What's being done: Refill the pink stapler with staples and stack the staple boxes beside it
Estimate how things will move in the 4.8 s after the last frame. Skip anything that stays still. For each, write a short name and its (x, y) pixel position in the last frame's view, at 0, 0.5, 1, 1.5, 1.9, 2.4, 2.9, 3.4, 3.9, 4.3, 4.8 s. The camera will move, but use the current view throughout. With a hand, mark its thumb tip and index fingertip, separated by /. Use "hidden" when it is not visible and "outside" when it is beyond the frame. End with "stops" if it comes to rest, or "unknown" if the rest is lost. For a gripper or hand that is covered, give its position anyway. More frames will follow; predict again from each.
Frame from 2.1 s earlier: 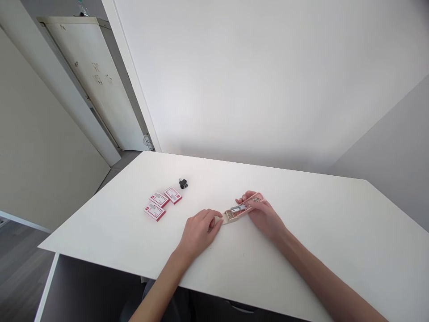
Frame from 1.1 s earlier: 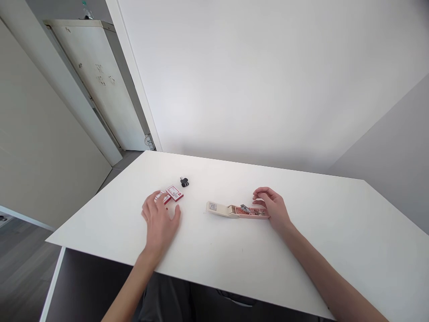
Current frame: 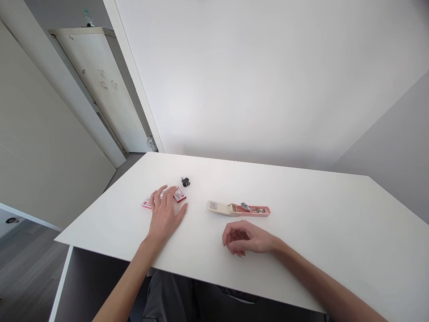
red and white staple box: (179, 195) (185, 203) (224, 225) (227, 231) (214, 221) (212, 220) (216, 223) (218, 217) (222, 217) (224, 218) (220, 223)
left hand: (184, 203)/(180, 189) (192, 207)/(182, 193) (230, 240)/(221, 213) (227, 236)/(223, 214) (216, 226)/(208, 211) (215, 225)/(207, 211) (220, 228)/(215, 214) (206, 224)/(211, 213) (216, 227)/(221, 216) (218, 229)/(222, 217) (216, 232)/(222, 221)
right hand: (228, 249)/(227, 248) (228, 249)/(226, 248) (230, 234)/(217, 231) (226, 235)/(224, 243) (226, 222)/(224, 217) (227, 226)/(220, 222) (228, 221)/(222, 218) (232, 219)/(228, 218) (237, 215)/(231, 214) (237, 214)/(232, 213) (236, 223)/(227, 223)

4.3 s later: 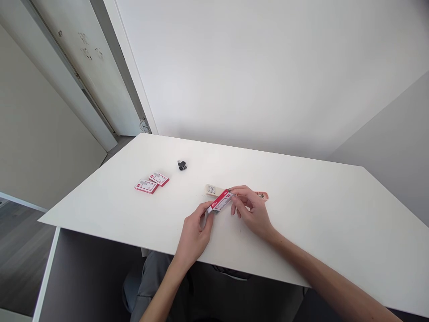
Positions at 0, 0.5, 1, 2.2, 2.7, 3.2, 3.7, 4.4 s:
pink stapler: (214, 191) (214, 191) (214, 191) (214, 191) (214, 191) (214, 191) (214, 191) (230, 193)
red and white staple box: (221, 201) (217, 207) (226, 199) (220, 206) (167, 186) stops
strip of metal staples: hidden (215, 216) (218, 219) hidden (215, 220) (217, 221) (218, 216) (235, 193)
left hand: (214, 212)/(218, 201) (212, 215)/(218, 205) (217, 213)/(218, 203) (215, 212)/(213, 205) (163, 192)/(159, 190) (180, 202)/(183, 198) (204, 204)/(210, 195) (210, 208)/(215, 196)
right hand: (235, 197)/(230, 197) (233, 206)/(225, 206) (237, 194)/(236, 194) (227, 204)/(223, 195) (223, 219)/(214, 220) (218, 222)/(218, 216) (218, 219)/(219, 217) (238, 190)/(232, 195)

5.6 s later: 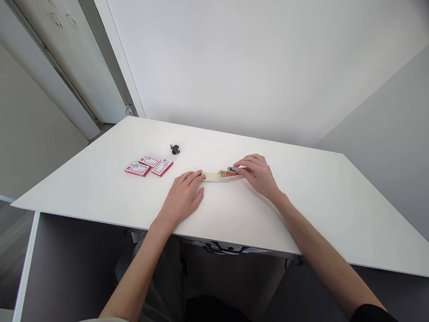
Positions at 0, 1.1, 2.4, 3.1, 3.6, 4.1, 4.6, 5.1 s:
left hand: (202, 188)/(206, 177) (202, 188)/(206, 177) (202, 188)/(206, 178) (202, 191)/(210, 177) (203, 193)/(216, 181) stops
right hand: (238, 167)/(234, 169) (236, 170)/(231, 171) (255, 152)/(253, 158) (242, 164)/(241, 156) (233, 174)/(230, 162) (231, 178)/(226, 164) (229, 179)/(225, 166) (226, 182)/(220, 168)

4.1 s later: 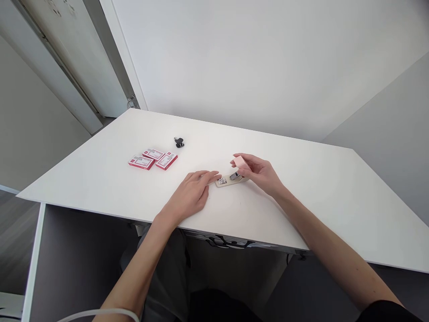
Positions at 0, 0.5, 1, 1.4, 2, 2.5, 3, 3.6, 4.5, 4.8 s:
pink stapler: (235, 173) (234, 173) (232, 173) (231, 168) (231, 166) (231, 169) (226, 171) stops
red and white staple box: (167, 160) (167, 160) (167, 160) (167, 160) (164, 159) (166, 157) (191, 161) (203, 167) (218, 179) (218, 179)
left hand: (208, 187)/(221, 175) (208, 187)/(222, 175) (208, 186)/(219, 173) (200, 177)/(200, 162) (188, 174)/(181, 155) (188, 173)/(182, 156) (195, 176)/(192, 162) (201, 180)/(207, 170) (205, 184)/(210, 168) (193, 175)/(191, 159)
right hand: (238, 171)/(233, 157) (235, 172)/(231, 159) (232, 176)/(226, 161) (231, 174)/(227, 152) (228, 175)/(231, 148) (240, 156)/(235, 162) (233, 162)/(230, 161) (230, 164)/(229, 162) stops

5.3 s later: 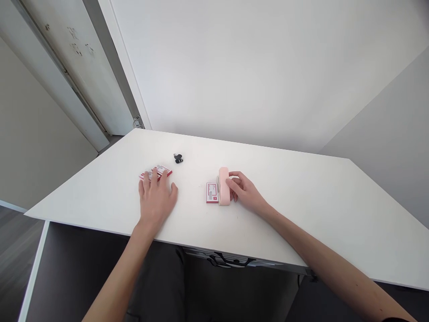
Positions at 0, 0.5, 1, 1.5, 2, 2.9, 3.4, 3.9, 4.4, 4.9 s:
red and white staple box: (163, 171) (201, 186) (201, 186) (211, 191) (214, 189) (212, 198) stops
red and white staple box: (147, 176) (188, 189) (189, 189) (198, 192) (204, 189) (213, 187) stops
black binder clip: (178, 158) (178, 158) (178, 158) (178, 158) (178, 158) (178, 158) (178, 158) (181, 158) (209, 172) (212, 175)
left hand: (174, 186)/(169, 171) (197, 198)/(193, 174) (203, 194)/(199, 169) (214, 205)/(209, 170) (221, 205)/(214, 163) (204, 167)/(205, 163) (198, 165)/(207, 162) (187, 170)/(185, 156) (195, 183)/(204, 157) (194, 184)/(202, 156)

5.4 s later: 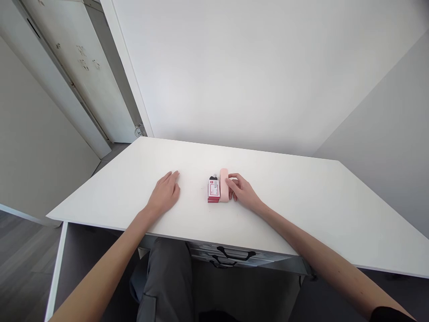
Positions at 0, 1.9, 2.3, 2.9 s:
pink stapler: (224, 184) hidden (299, 181) (315, 187)
black binder clip: (213, 177) hidden hidden (293, 180)
left hand: (178, 185)/(179, 173) (170, 193)/(173, 183) stops

